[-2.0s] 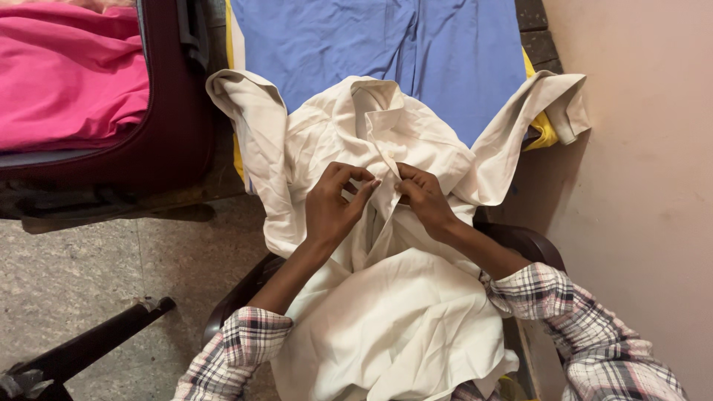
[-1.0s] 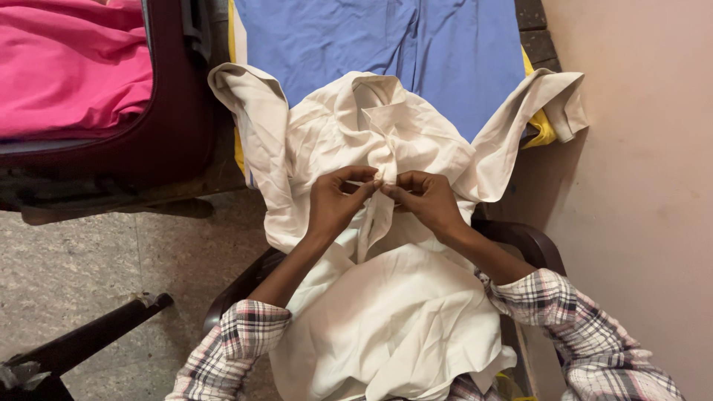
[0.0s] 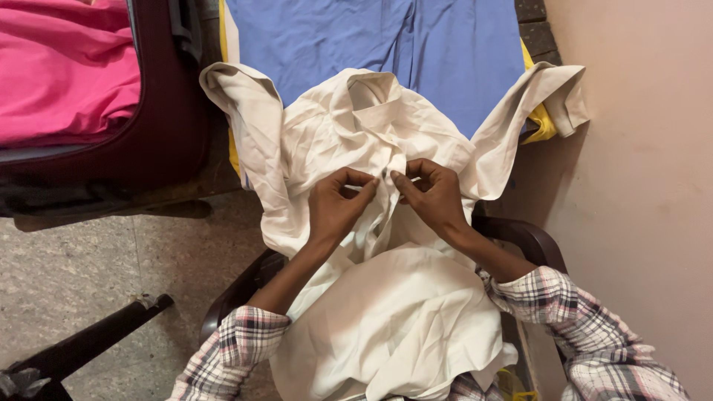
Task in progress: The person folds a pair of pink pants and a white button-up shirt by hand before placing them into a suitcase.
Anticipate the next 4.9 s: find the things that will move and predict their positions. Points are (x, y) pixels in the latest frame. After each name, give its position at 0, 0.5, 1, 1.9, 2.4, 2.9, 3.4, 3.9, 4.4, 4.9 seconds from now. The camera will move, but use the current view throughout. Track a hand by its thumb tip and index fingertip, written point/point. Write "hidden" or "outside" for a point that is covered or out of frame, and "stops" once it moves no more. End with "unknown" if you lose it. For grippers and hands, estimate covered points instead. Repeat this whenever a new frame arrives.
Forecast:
left hand: (376, 182)/(372, 182) (377, 181)/(376, 180) (375, 180)/(376, 178) (371, 181)/(377, 180) (370, 180)/(369, 177) (369, 179)/(373, 188) (370, 181)/(364, 176) (367, 180)/(357, 168) (363, 170)/(349, 151) (379, 183)/(366, 169)
right hand: (393, 175)/(393, 176) (389, 180)/(383, 176) (389, 187)/(386, 178) (382, 187)/(383, 179) (382, 183)/(385, 174) (381, 188)/(383, 181) (380, 190)/(383, 180) (381, 182)/(377, 184) (369, 205)/(378, 182) (390, 175)/(381, 154)

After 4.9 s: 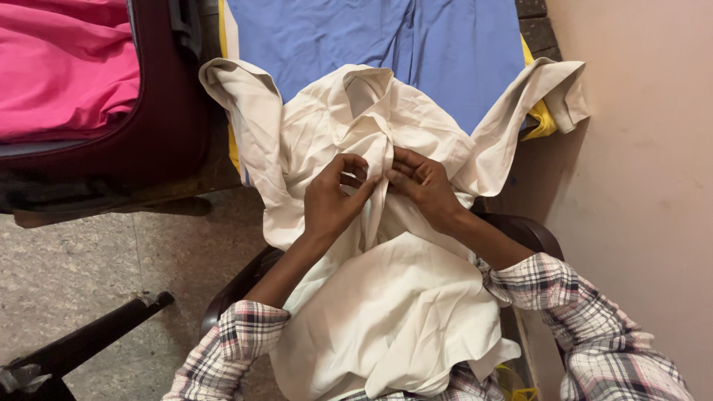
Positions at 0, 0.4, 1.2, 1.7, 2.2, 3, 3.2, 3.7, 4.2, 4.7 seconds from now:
left hand: (378, 180)/(365, 166) (361, 174)/(369, 170) (368, 174)/(372, 167) (370, 169)/(369, 172) (371, 170)/(371, 172) (372, 168)/(369, 169) (371, 168)/(368, 170) (374, 178)/(376, 177) (371, 177)/(370, 172) (366, 180)/(345, 176)
right hand: (389, 172)/(380, 151) (386, 176)/(376, 162) (387, 172)/(380, 175) (387, 173)/(385, 174) (390, 167)/(392, 165) (383, 178)/(381, 171) (389, 179)/(382, 172) (382, 184)/(386, 177) (380, 184)/(383, 176) (377, 188)/(383, 182)

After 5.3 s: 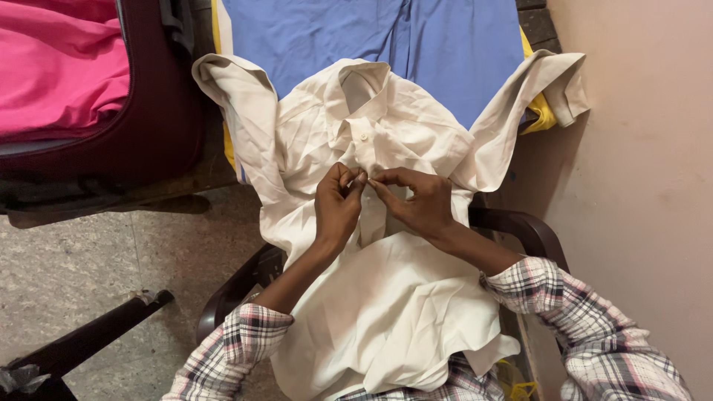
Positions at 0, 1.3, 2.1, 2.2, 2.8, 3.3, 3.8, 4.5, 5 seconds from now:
white button-up shirt: (385, 234) (383, 228) (376, 200) (365, 169) (351, 114) (351, 120) (350, 133) (343, 159) (365, 200)
left hand: (365, 176)/(344, 191) (329, 150)/(325, 134) (259, 11)/(251, 23) outside (303, 131)/(278, 84) (336, 289)/(333, 241) (363, 315)/(388, 308) (395, 234)/(388, 201) (405, 275)/(412, 264)
right hand: (374, 183)/(378, 173) (412, 142)/(426, 117) (474, 55)/(492, 37) (474, 32)/(493, 9) (415, 143)/(424, 91) (431, 177)/(443, 158) (458, 172)/(436, 161) (413, 243)/(408, 240) (451, 173)/(449, 158)

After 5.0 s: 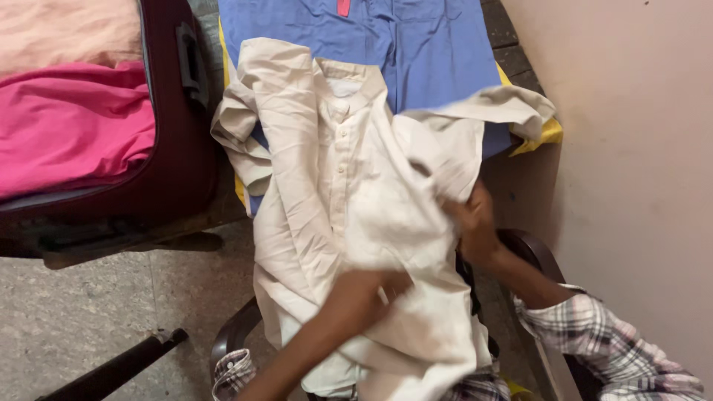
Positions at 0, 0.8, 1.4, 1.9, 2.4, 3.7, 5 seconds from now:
white button-up shirt: (362, 223) (345, 238) (364, 253) (390, 256) (476, 312) (336, 144) (334, 149)
left hand: (401, 292)/(408, 282) (381, 288)/(401, 298) (274, 227)/(285, 215) (357, 262)/(344, 231) (383, 363)/(408, 344) (284, 60)/(249, 33) (304, 233)/(338, 221)
right hand: (439, 196)/(437, 182) (415, 234)/(405, 195) (448, 192)/(449, 162) (474, 211)/(471, 178) (505, 258)/(495, 225) (427, 67)/(424, 52) (396, 213)/(379, 207)

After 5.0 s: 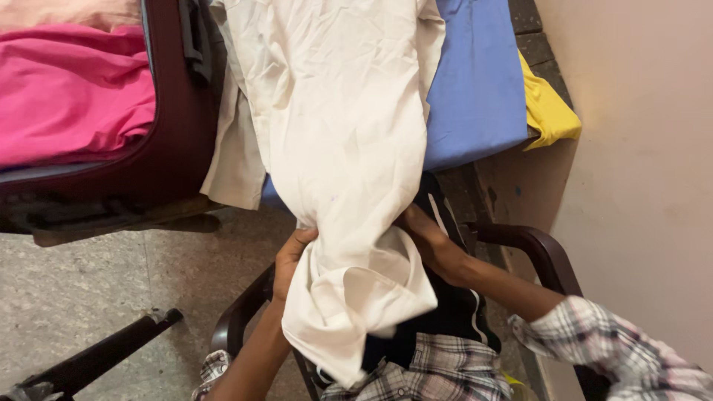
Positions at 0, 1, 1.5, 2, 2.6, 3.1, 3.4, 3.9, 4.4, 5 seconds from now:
white button-up shirt: (345, 139) (349, 138) (351, 137) (340, 126) (335, 127) (347, 129) (350, 135) (350, 133) (367, 152) (360, 161)
left hand: (312, 230)/(347, 217) (262, 231)/(273, 236) (312, 274)/(255, 220) (342, 240)/(339, 202) (306, 227)/(301, 200) (414, 308)/(420, 245) (349, 307)/(344, 242) (336, 284)/(347, 261) (360, 314)/(342, 252) (356, 319)/(354, 302)
right hand: (409, 210)/(390, 201) (493, 193)/(518, 171) (465, 268)/(459, 218) (433, 196)/(431, 165) (421, 118)/(427, 122) (555, 69)/(590, 51) (469, 150)/(501, 131) (446, 257)/(441, 210) (480, 293)/(470, 215) (445, 338)/(426, 318)

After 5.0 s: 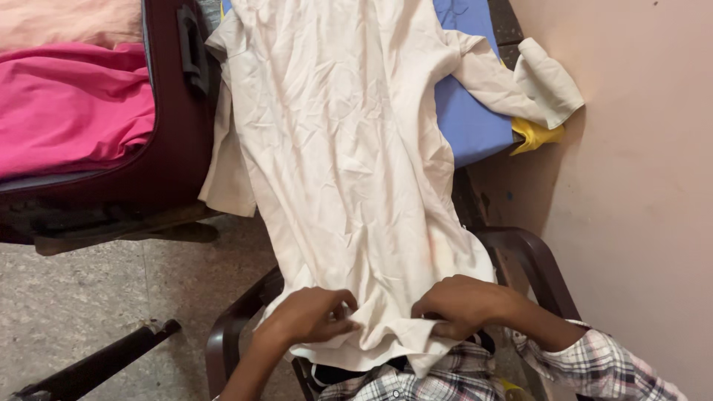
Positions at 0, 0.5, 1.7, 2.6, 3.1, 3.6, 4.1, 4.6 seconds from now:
white button-up shirt: (351, 167) (351, 171) (350, 170) (359, 176) (360, 179) (369, 179) (363, 180) (377, 195)
left hand: (349, 320)/(348, 304) (273, 200)/(240, 176) (227, 139)/(224, 139) (373, 220)/(375, 215) (323, 172)/(311, 153) (272, 105)/(269, 88) (275, 99)/(261, 97) (361, 146)/(369, 171)
right hand: (436, 336)/(417, 318) (408, 312)/(398, 281) (409, 308)/(400, 282) (433, 209)/(420, 213) (461, 236)/(447, 208) (554, 135)/(559, 133) (570, 141)/(589, 120) (493, 209)/(496, 191)

